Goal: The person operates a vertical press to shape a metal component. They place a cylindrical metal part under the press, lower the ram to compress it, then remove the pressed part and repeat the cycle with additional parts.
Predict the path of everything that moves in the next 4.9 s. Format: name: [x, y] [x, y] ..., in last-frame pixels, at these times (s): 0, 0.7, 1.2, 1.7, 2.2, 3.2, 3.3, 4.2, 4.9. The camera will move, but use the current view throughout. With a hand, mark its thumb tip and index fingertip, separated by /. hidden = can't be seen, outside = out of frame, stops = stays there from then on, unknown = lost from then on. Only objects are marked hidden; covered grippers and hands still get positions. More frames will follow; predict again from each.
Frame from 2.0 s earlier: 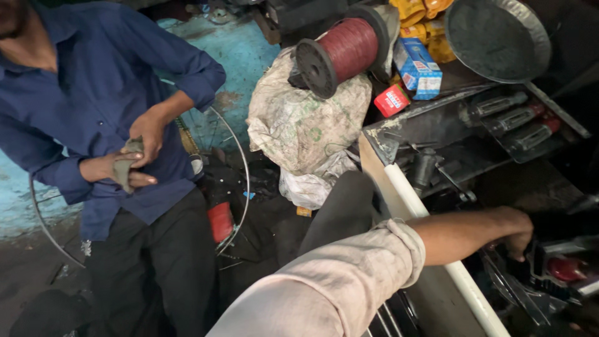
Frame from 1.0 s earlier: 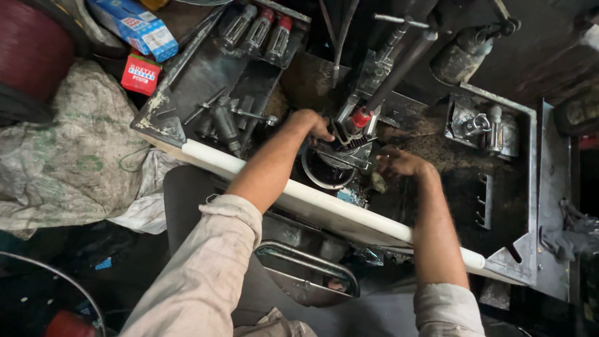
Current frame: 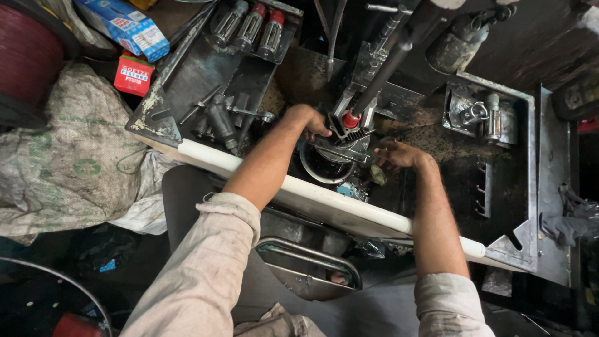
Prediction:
right hand: [367, 149]/[374, 140] [366, 149]/[368, 152] [368, 149]/[371, 156] [370, 166]/[365, 151] [369, 158]/[367, 150] [369, 155]/[370, 151] [369, 156]/[370, 153] [367, 156]/[369, 152] [372, 160]/[365, 151]

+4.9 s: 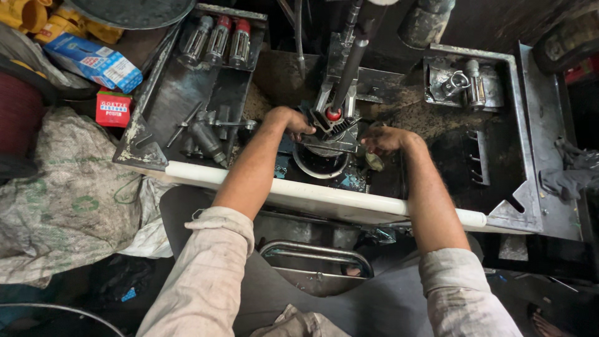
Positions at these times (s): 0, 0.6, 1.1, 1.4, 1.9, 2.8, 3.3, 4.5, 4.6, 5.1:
left hand: [323, 135]/[309, 140] [323, 134]/[310, 139] [323, 133]/[309, 140] [323, 133]/[309, 139] [311, 114]/[319, 115] [324, 134]/[328, 138] [326, 135]/[331, 137] [313, 133]/[304, 137] [313, 133]/[301, 139] [310, 133]/[297, 140]
right hand: [358, 147]/[351, 139] [353, 142]/[356, 138] [354, 144]/[355, 136] [354, 143]/[355, 139] [357, 144]/[358, 132] [358, 144]/[355, 139] [354, 134]/[358, 120] [448, 71]/[488, 57] [448, 73]/[484, 61] [353, 143]/[359, 140]

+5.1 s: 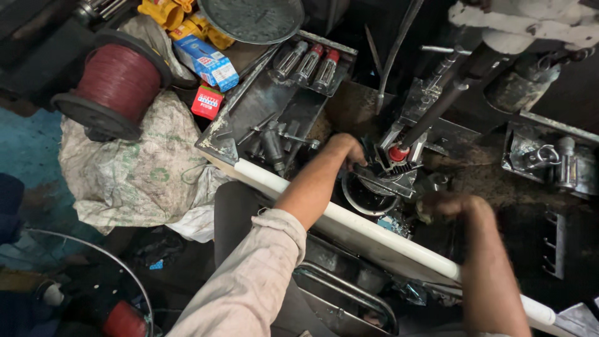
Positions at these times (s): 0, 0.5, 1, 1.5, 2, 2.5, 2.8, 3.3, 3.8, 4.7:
left hand: [370, 171]/[355, 174] [372, 170]/[361, 172] [372, 169]/[361, 170] [371, 167]/[361, 168] [371, 169]/[356, 173] [371, 168]/[360, 167] [371, 169]/[358, 169] [370, 168]/[358, 169] [371, 167]/[359, 169] [377, 171]/[368, 168]
right hand: [412, 193]/[418, 191] [418, 199]/[410, 191] [417, 191]/[419, 180] [418, 188]/[419, 182] [416, 189]/[417, 183] [418, 188]/[423, 182] [417, 188]/[423, 182] [418, 188]/[420, 183] [417, 187]/[419, 184] [421, 197]/[419, 174]

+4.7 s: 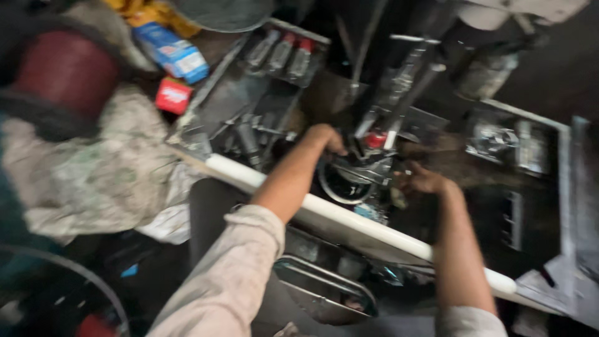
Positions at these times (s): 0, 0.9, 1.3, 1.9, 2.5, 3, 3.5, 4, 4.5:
right hand: [395, 184]/[392, 161] [390, 176]/[399, 167] [389, 175]/[395, 172] [390, 176]/[400, 167] [382, 172]/[384, 182] [386, 181]/[384, 177] [385, 174]/[389, 182] [388, 173]/[394, 174] [390, 174]/[399, 168]

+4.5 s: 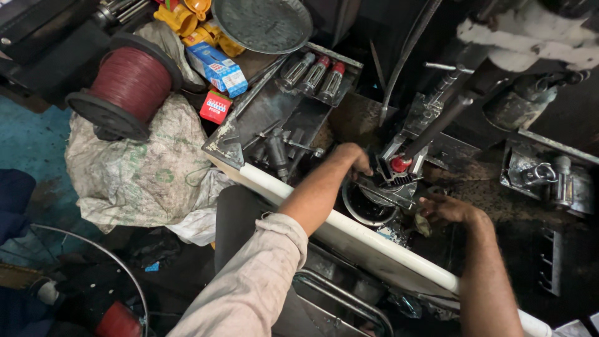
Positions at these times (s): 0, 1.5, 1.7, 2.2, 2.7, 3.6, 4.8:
left hand: [374, 178]/[359, 180] [374, 179]/[361, 179] [375, 178]/[361, 180] [375, 177]/[364, 177] [375, 179]/[363, 180] [379, 183]/[370, 181] [379, 183]/[372, 181]
right hand: [416, 198]/[425, 193] [417, 198]/[422, 192] [417, 199]/[424, 192] [416, 198]/[421, 195] [415, 198]/[419, 195] [415, 197]/[418, 197] [423, 186]/[436, 184]

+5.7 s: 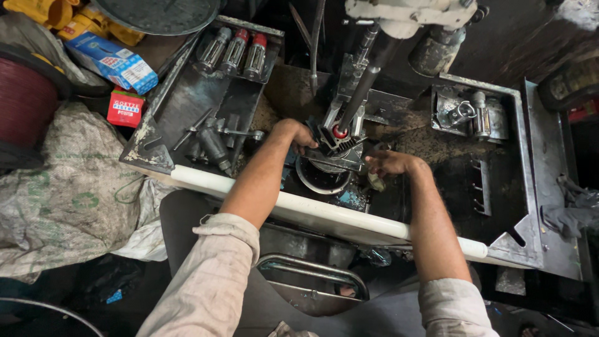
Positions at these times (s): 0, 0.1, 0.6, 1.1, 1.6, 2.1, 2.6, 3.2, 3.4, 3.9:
right hand: [359, 158]/[363, 158] [359, 157]/[363, 157] [360, 159]/[365, 154] [357, 158]/[362, 156] [370, 181]/[353, 155] [360, 165]/[361, 158] [371, 171]/[352, 163] [358, 166]/[352, 162] [357, 160]/[358, 161] [363, 167]/[357, 165]

